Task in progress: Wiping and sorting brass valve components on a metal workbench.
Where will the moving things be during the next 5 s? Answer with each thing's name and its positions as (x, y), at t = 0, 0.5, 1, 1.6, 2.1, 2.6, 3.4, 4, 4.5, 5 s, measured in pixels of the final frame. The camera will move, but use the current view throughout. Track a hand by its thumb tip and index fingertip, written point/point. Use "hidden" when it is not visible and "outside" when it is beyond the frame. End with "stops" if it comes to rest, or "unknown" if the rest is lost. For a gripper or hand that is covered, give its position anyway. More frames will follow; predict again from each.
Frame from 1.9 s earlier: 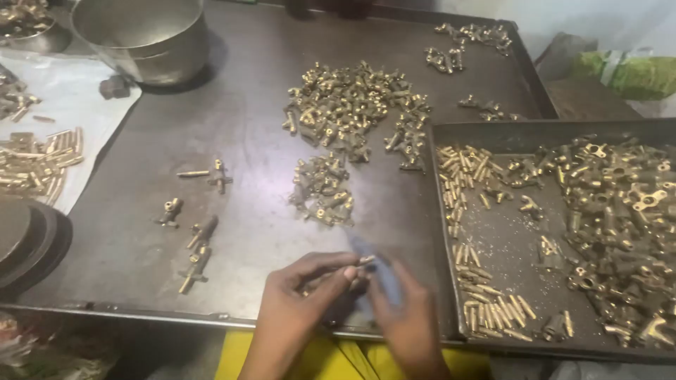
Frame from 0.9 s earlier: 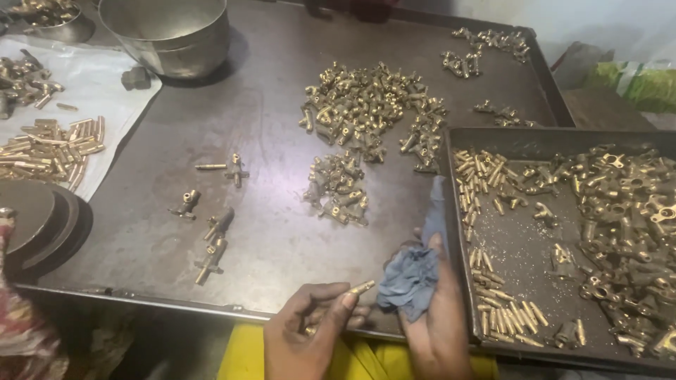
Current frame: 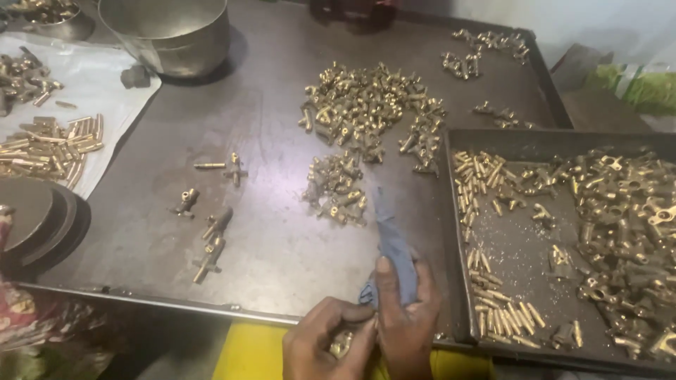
blue cloth: (393, 256) (396, 296) (420, 286) (460, 302) (416, 306) (426, 304) (354, 338) (398, 274) (373, 284) (372, 285)
brass valve body: (341, 342) hidden hidden hidden (354, 308) hidden hidden (313, 270) hidden hidden
brass pin: (355, 283) (352, 280) (387, 309) (388, 309) (388, 310) (389, 286) hidden hidden hidden hidden
left hand: (372, 321)/(367, 308) (339, 297)/(346, 296) (330, 311)/(347, 288) (406, 314)/(405, 315) (383, 308)/(380, 290) (350, 319)/(363, 288) (324, 286)/(341, 270) (329, 270)/(316, 245) (337, 149)/(324, 137) (358, 233)/(327, 156)
right hand: (385, 263)/(386, 257) (383, 297)/(381, 270) (405, 289)/(405, 285) (447, 305)/(450, 294) (399, 312)/(400, 286) (411, 304)/(416, 282) (360, 332)/(354, 334) (385, 283)/(397, 260) (368, 292)/(378, 279) (365, 294)/(376, 277)

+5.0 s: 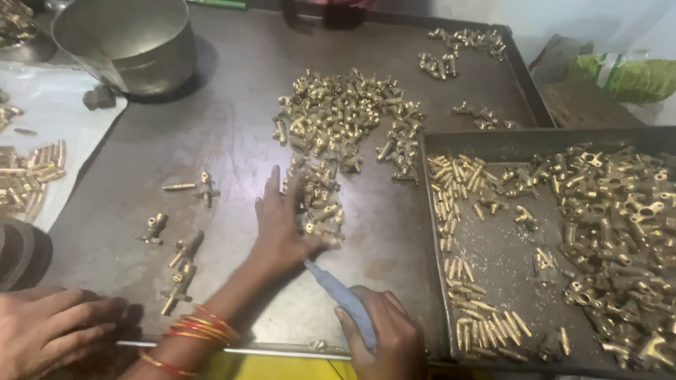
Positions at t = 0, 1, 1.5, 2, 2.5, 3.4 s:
blue cloth: (349, 303) (355, 303) (361, 300) (360, 300) (358, 304) (357, 335)
small heap of brass valves: (318, 198) (331, 145) (338, 143) (338, 157) (338, 157) hidden
brass valve body: hidden hidden (118, 325) (118, 325) (118, 325) (254, 299)
left hand: (335, 247)/(298, 170) (363, 171)/(319, 124) (353, 152)/(314, 124) (347, 184)/(318, 144) (105, 309)/(70, 293) (242, 301)/(260, 279)
right hand: (342, 313)/(353, 294) (349, 310)/(362, 293) (354, 306)/(365, 290) (355, 308)/(366, 293) (353, 311)/(364, 293) (350, 343)/(347, 314)

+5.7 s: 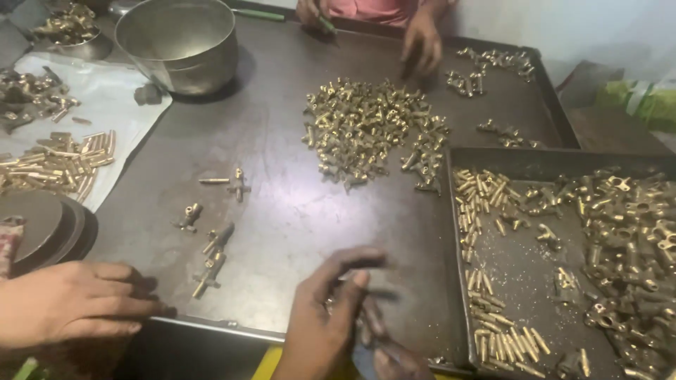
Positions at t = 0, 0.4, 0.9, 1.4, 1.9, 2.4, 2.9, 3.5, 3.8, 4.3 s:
blue cloth: hidden (357, 332) (406, 311) (394, 302) (386, 303) (414, 299) (368, 277) (404, 287) (365, 290) (407, 291)
brass valve body: (336, 306) (336, 305) (292, 298) (258, 293) (231, 289) (294, 372) (302, 374) (314, 378) (306, 371) (294, 361)
brass pin: hidden hidden hidden hidden hidden (317, 301) (328, 315) (346, 336) stops
left hand: (365, 274)/(375, 253) (336, 272)/(353, 240) (344, 336)/(351, 295) (226, 292)/(231, 254) (247, 279)/(249, 265) (310, 314)/(317, 299) (364, 342)/(353, 324) (345, 346)/(328, 340) (358, 363)/(354, 345) (339, 336)/(315, 314)

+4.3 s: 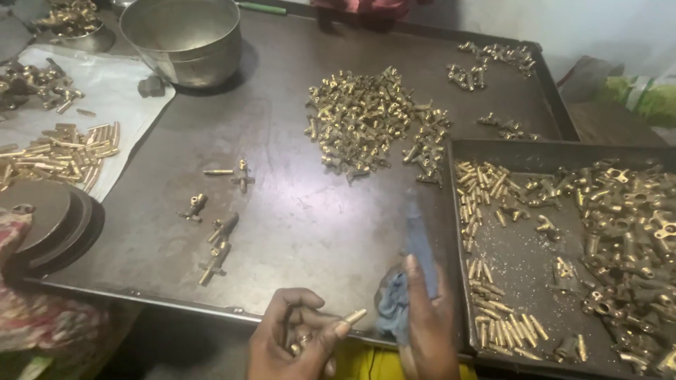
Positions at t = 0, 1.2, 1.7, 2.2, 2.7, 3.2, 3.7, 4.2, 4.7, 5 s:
blue cloth: (408, 280) (383, 291) (352, 340) (348, 371) (356, 343) (353, 325) (355, 330) (404, 316) (373, 314) (385, 296)
brass valve body: (299, 342) hidden (312, 304) hidden hidden hidden (330, 296) (302, 312) (333, 327) (336, 316)
brass pin: (354, 318) (270, 259) (304, 251) (359, 294) (374, 257) (348, 242) (345, 258) (348, 267) (351, 274) (353, 279)
left hand: (342, 321)/(318, 301) (272, 281)/(260, 261) (284, 255)/(305, 245) (336, 271)/(353, 268) (358, 261)/(372, 254) (348, 244)/(353, 236) (338, 257)/(347, 251) (312, 328)/(341, 302) (329, 282)/(336, 285) (350, 293)/(357, 296)
right hand: (410, 262)/(403, 260) (387, 287)/(382, 282) (351, 349)/(347, 324) (343, 346)/(345, 317) (379, 324)/(363, 311) (358, 331)/(349, 306) (364, 326)/(352, 302) (420, 317)/(391, 295) (364, 319)/(369, 296) (373, 299)/(371, 276)

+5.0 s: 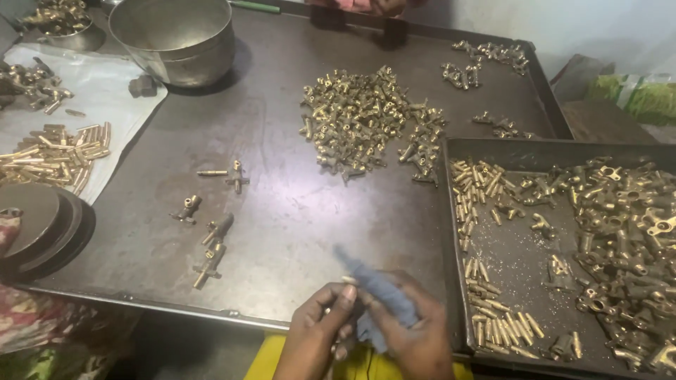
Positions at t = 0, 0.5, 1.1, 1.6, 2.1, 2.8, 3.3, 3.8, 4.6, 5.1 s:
blue cloth: (382, 299) (407, 308) (390, 303) (400, 285) (388, 296) (372, 319) (346, 356) (356, 341) (411, 346) (356, 348)
brass valve body: (332, 321) (336, 302) (350, 311) (334, 265) (306, 206) (271, 132) stops
brass pin: (350, 281) (375, 300) hidden hidden hidden hidden hidden hidden hidden hidden
left hand: (347, 295)/(353, 299) (323, 272)/(333, 258) (338, 278)/(348, 257) (344, 265)/(346, 253) (276, 142)/(278, 130) (314, 237)/(338, 243) (326, 281)/(331, 267) (359, 336)/(349, 313) (371, 349)/(375, 343) (255, 341)/(269, 337)
right hand: (370, 302)/(367, 278) (398, 302)/(384, 295) (371, 314)/(375, 290) (385, 292)/(383, 279) (379, 301)/(390, 281) (397, 321)/(369, 314) (412, 343)/(368, 342) (396, 348)/(371, 324) (430, 303)/(414, 284) (428, 314)/(443, 284)

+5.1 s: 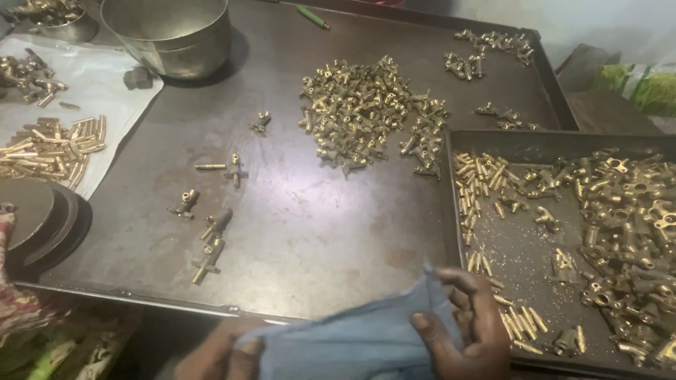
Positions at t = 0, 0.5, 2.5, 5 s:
blue cloth: (354, 340) (351, 354) (385, 343) (419, 364)
left hand: (252, 334)/(265, 331) (278, 314)/(281, 284) (407, 345)/(397, 327) (454, 371)/(458, 372)
right hand: (426, 306)/(441, 275) (407, 340)/(406, 323) (404, 343)/(397, 317) outside/(444, 367)

